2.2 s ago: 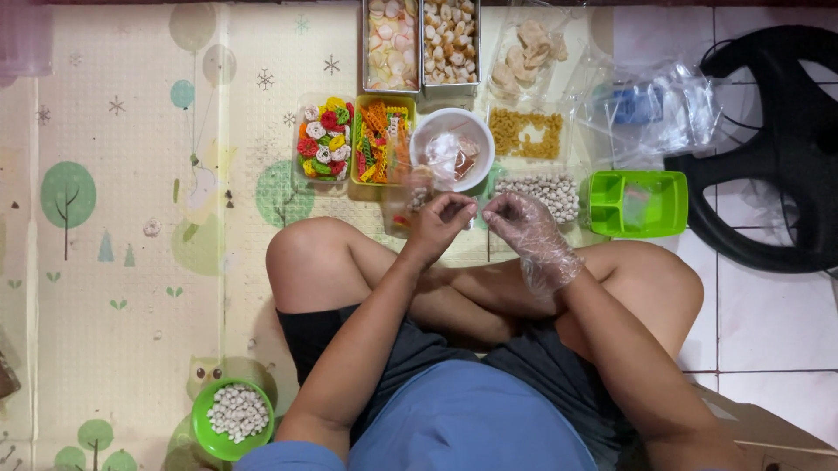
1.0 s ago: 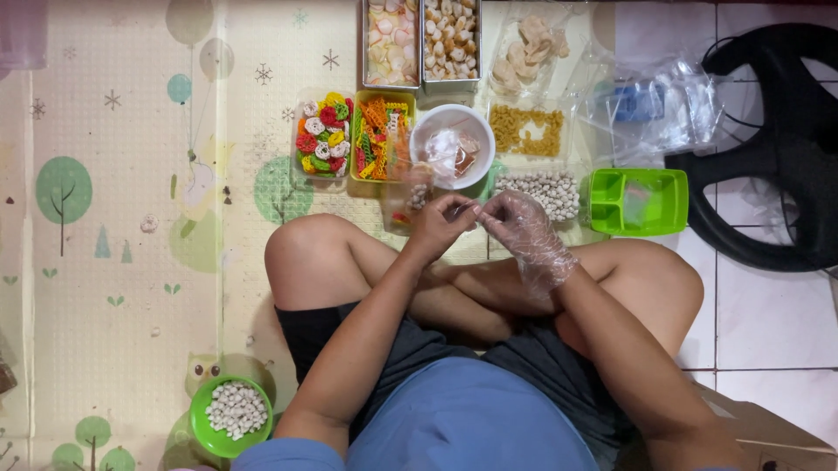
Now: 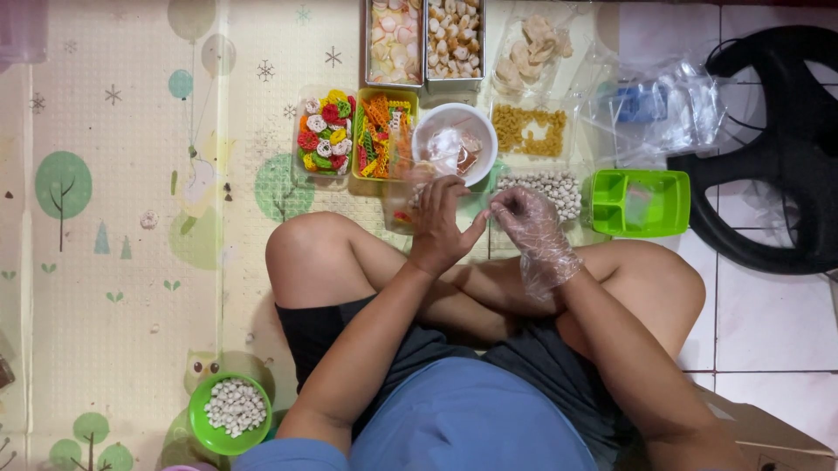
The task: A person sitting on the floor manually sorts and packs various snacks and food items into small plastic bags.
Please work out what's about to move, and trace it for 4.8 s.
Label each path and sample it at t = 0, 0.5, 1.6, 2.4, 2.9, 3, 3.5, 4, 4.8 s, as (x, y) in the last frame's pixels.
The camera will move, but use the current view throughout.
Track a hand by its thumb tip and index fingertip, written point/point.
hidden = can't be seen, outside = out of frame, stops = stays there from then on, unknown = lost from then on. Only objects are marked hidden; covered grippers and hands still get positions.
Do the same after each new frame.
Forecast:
left hand: (486, 210)/(470, 195) (481, 214)/(477, 217) (470, 216)/(467, 221) (480, 234)/(482, 194) (488, 238)/(492, 204) (486, 234)/(490, 203) (482, 228)/(486, 202) (484, 231)/(489, 204) (486, 230)/(484, 196)
right hand: (489, 208)/(493, 206) (484, 217)/(486, 213) (483, 236)/(483, 233) (489, 229)/(494, 228) (480, 230)/(485, 227) (479, 228)/(484, 223) (482, 222)/(487, 218) (480, 223)/(484, 222) (484, 213)/(483, 213)

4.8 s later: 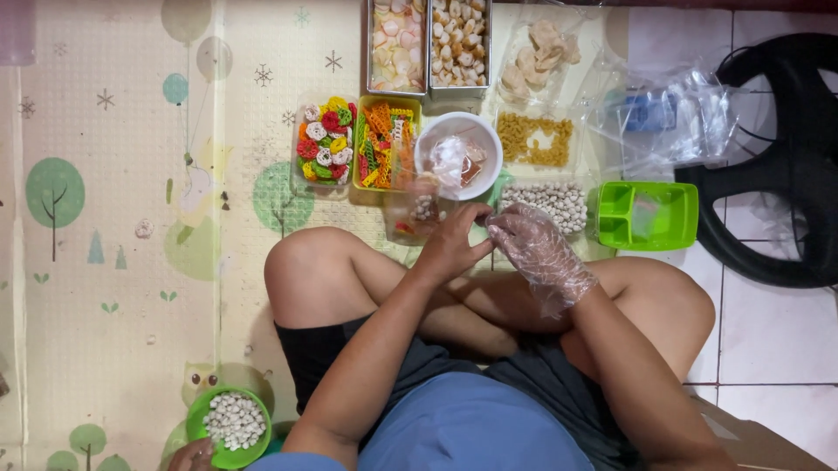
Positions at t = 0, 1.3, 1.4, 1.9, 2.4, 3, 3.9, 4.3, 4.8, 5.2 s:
small clear plastic bag: (488, 226) (514, 180) (523, 172) (525, 148) (535, 131) (536, 137) (539, 132) (539, 132) (533, 134) (523, 129)
left hand: (492, 245)/(490, 210) (517, 193)/(509, 164) (525, 185)/(517, 155) (531, 159)/(526, 132) (527, 152)/(525, 125) (533, 149)/(533, 122) (535, 151)/(536, 121) (535, 151)/(536, 122) (539, 148)/(539, 117) (525, 136)/(515, 110)
right hand: (490, 229)/(489, 228) (513, 149)/(512, 121) (519, 138)/(516, 121) (527, 148)/(527, 141) (550, 137)/(549, 125) (548, 140)/(543, 128) (556, 128)/(550, 117) (553, 126)/(552, 118) (543, 123)/(543, 128) (533, 152)/(536, 139)

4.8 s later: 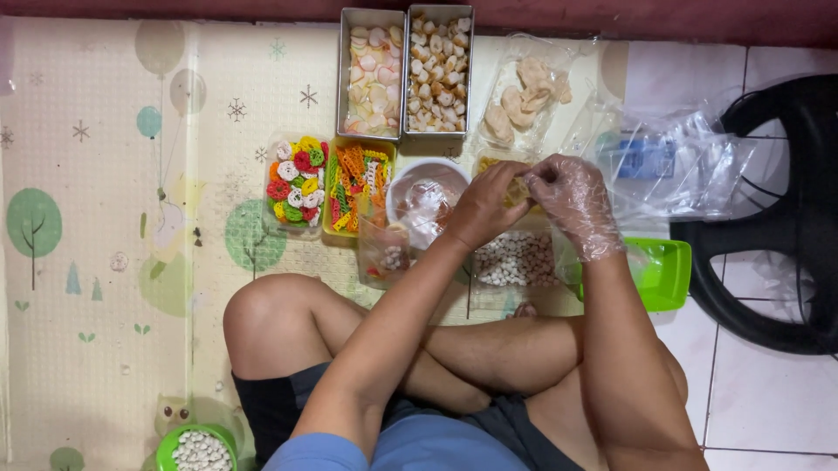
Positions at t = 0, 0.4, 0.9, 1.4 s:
small clear plastic bag: (521, 187) (509, 182) (504, 179) (515, 184)
left hand: (527, 201)/(528, 169) (512, 189)/(502, 161) (509, 193)/(502, 166) (511, 198)/(507, 169)
right hand: (531, 178)/(532, 181) (525, 197)/(531, 180) (512, 190)/(514, 183) (529, 187)/(527, 173)

